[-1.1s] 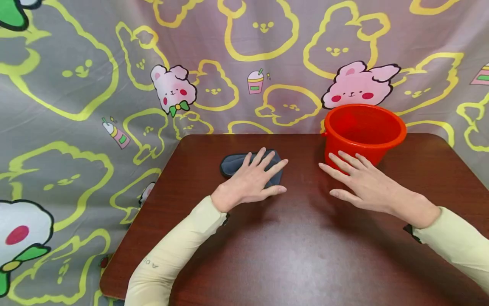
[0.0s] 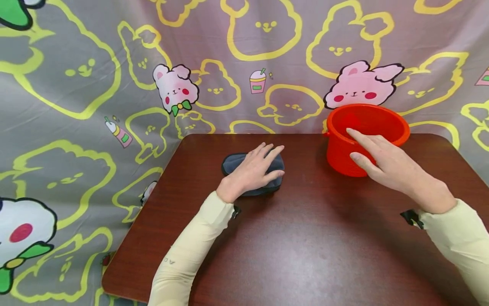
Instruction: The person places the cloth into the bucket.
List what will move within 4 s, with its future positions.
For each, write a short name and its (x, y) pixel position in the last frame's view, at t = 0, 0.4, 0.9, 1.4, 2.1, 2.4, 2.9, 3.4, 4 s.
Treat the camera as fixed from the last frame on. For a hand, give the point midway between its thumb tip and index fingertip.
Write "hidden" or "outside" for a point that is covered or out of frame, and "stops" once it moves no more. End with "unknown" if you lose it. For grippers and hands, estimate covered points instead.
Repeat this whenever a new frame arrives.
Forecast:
dark gray cloth with pink underside: (254, 173) (254, 173) (254, 173) (254, 173) (254, 176) (255, 177) (258, 171) (268, 156) (286, 138)
left hand: (283, 160) (274, 157) (265, 161) (261, 169) (257, 175) (254, 175) (255, 162) (260, 147) (275, 131)
right hand: (350, 146) (372, 132) (394, 123) (416, 119) (408, 126) stops

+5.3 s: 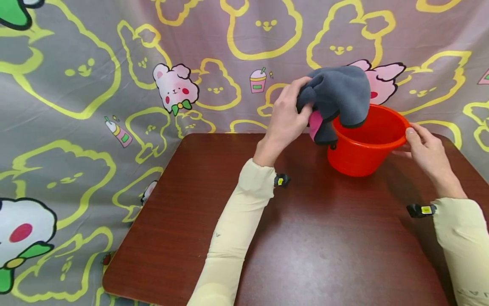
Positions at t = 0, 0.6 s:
dark gray cloth with pink underside: (337, 99) (364, 94)
left hand: (314, 89) (338, 88)

